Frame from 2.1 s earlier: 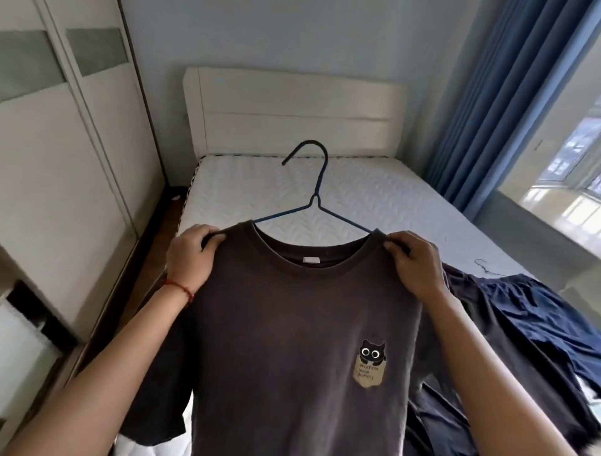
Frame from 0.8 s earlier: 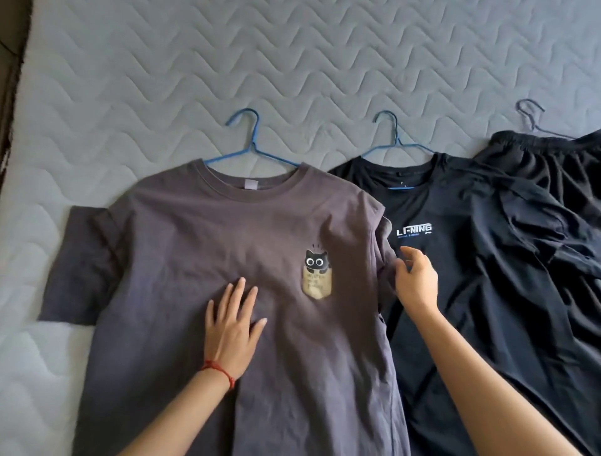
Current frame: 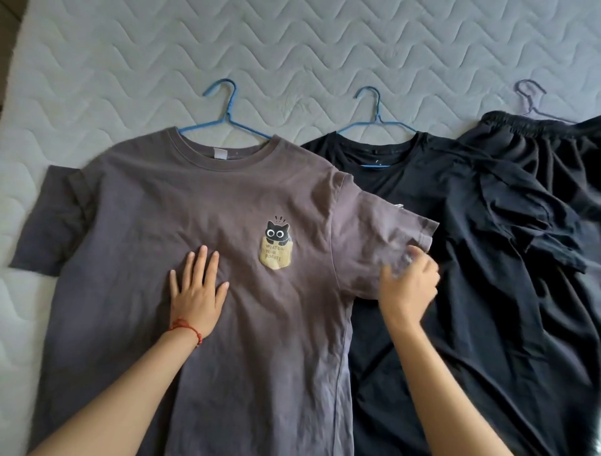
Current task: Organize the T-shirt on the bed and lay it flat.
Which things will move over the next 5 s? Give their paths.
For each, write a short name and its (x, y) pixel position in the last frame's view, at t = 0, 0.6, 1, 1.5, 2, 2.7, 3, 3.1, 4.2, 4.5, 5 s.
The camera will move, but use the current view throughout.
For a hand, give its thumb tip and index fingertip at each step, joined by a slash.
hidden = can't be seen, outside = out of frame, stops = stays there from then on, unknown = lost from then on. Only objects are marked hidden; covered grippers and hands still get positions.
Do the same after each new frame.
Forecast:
gray cat-print T-shirt on blue hanger: (202, 310) (211, 303) (229, 297) (233, 298) (235, 298) (226, 310) (216, 312) (219, 314) (222, 316) (222, 316) (219, 307)
left hand: (226, 285)/(214, 263) (101, 258)/(89, 240) (40, 220)/(24, 221) outside outside (74, 398)/(69, 410) (33, 432)/(26, 448) (31, 439)/outside (124, 368)/(127, 346) (163, 268)/(165, 257) (235, 145)/(239, 151)
right hand: (387, 265)/(410, 250) (190, 291)/(198, 267) (193, 288)/(201, 262) (195, 289)/(203, 261) (195, 288)/(202, 261) (293, 403)/(308, 377) (336, 431)/(345, 428) (347, 434)/(351, 434) (276, 346)/(291, 317) (290, 287)/(308, 267) (295, 288)/(308, 263)

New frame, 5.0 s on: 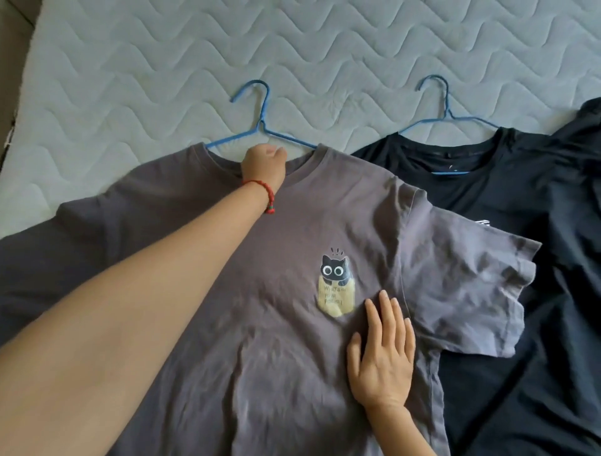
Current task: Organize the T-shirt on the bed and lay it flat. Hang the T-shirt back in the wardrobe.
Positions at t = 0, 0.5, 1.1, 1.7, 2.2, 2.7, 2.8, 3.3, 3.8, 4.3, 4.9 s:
gray cat-print T-shirt on blue hanger: (258, 343) (263, 335) (273, 351) (275, 374) outside hidden hidden hidden hidden hidden hidden
black Li-Ning T-shirt on blue hanger: (526, 348) (526, 348) (510, 303) (523, 323) outside hidden hidden hidden hidden hidden hidden
left hand: (279, 154)/(282, 160) (299, 135)/(315, 132) (349, 194)/(367, 195) (321, 204)/(335, 196) unknown
right hand: (359, 330)/(373, 297) (443, 247)/(440, 228) (508, 138)/(506, 124) (586, 131)/(573, 139) unknown

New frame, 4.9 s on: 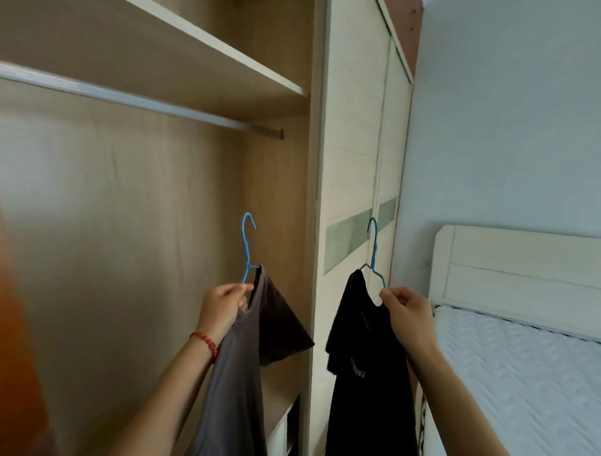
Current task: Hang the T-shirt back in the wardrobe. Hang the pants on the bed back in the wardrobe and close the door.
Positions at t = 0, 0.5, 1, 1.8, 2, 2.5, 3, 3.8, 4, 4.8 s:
gray cat-print T-shirt on blue hanger: (239, 400) (294, 373) (315, 368) (235, 309) (221, 286) (200, 240) (202, 214) (215, 224) (204, 240) (204, 240)
black Li-Ning T-shirt on blue hanger: (371, 395) (401, 414) (415, 401) (323, 311) (300, 290) (269, 246) (263, 218) (260, 228) (261, 235) (261, 235)
left hand: (242, 283)/(253, 285) (318, 278)/(322, 285) (311, 262)/(319, 265) (240, 205)/(249, 208) (231, 193)/(236, 197) (216, 161)/(216, 163) (209, 138)/(210, 139) (217, 153)/(220, 154) (213, 162)/(215, 169) (203, 394)/(205, 392)
right hand: (383, 288)/(376, 297) (410, 290)/(402, 298) (394, 268)/(390, 276) (312, 202)/(311, 213) (295, 193)/(294, 203) (266, 163)/(266, 173) (258, 142)/(258, 149) (261, 158)/(260, 163) (269, 177)/(266, 176) (274, 349)/(270, 353)

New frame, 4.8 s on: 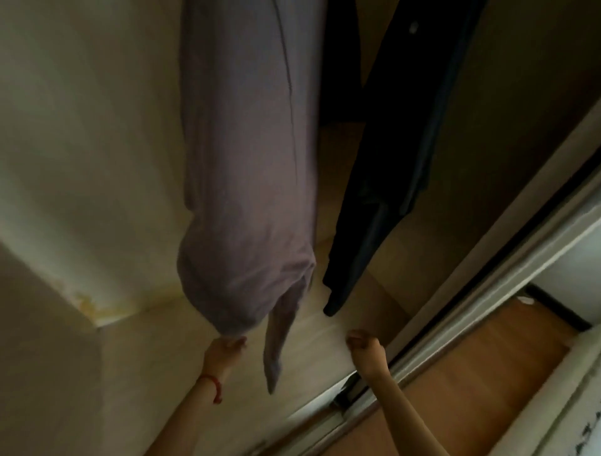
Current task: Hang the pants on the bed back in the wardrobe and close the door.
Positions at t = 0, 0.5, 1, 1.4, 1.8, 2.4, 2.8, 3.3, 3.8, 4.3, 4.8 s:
left hand: (239, 348)/(244, 343) outside outside outside unknown
right hand: (352, 341)/(344, 339) (310, 386)/(306, 387) outside outside outside unknown

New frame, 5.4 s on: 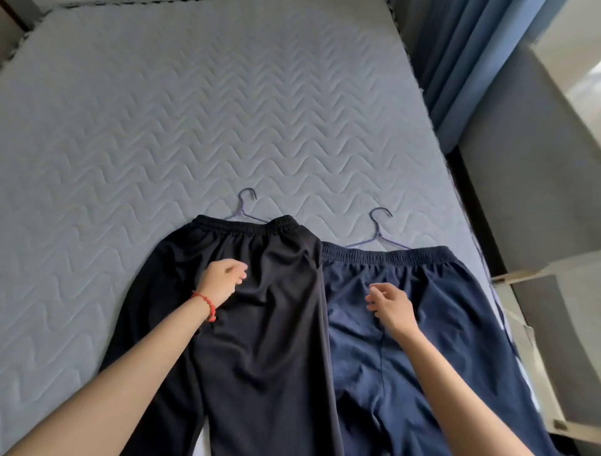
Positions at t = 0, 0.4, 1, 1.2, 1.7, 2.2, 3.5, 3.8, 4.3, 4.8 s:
black pants on purple hanger: (239, 353) (243, 332) (242, 332) (237, 333) (206, 330) (13, 340) hidden hidden hidden hidden
navy shorts on purple hanger: (413, 357) (408, 326) (414, 321) (412, 323) (415, 308) (321, 138) hidden hidden hidden hidden
left hand: (241, 267)/(249, 270) (235, 218)/(236, 217) (231, 216)/(230, 219) (224, 208)/(223, 211) (153, 171)/(158, 177) outside unknown
right hand: (371, 288)/(366, 289) (354, 245)/(361, 254) (354, 244)/(359, 252) (354, 245)/(355, 254) (356, 221)/(352, 237) (253, 22)/(251, 41) unknown

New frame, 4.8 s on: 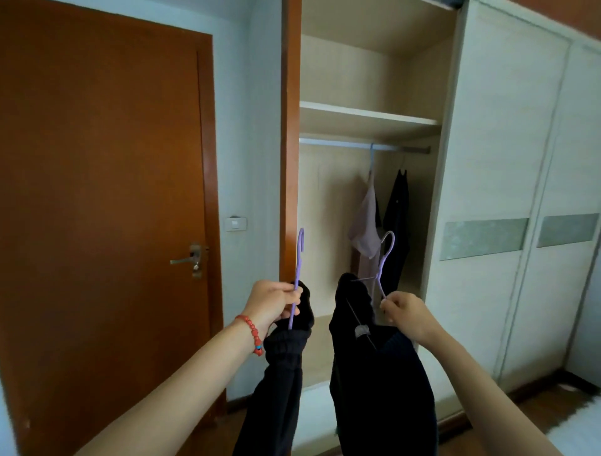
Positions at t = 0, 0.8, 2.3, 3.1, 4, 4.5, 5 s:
gray cat-print T-shirt on blue hanger: (366, 240) (366, 240) (366, 240) (366, 240) (366, 240) (366, 240) (370, 219)
black pants on purple hanger: (275, 395) (321, 277) (327, 206) (308, 199) (296, 204) (293, 205) (313, 191)
navy shorts on purple hanger: (383, 390) (362, 276) (351, 205) (337, 202) (341, 203) (334, 201) (345, 203)
left hand: (296, 294)/(303, 291) (329, 226)/(332, 225) (323, 166)/(326, 166) (305, 157)/(308, 158) (291, 160)/(294, 161) (290, 159)/(288, 162) (345, 162)/(336, 165)
right hand: (383, 301)/(387, 316) (365, 230)/(366, 238) (348, 164)/(348, 170) (338, 166)/(338, 171) (339, 166)/(340, 171) (334, 167)/(339, 171) (371, 170)/(375, 166)

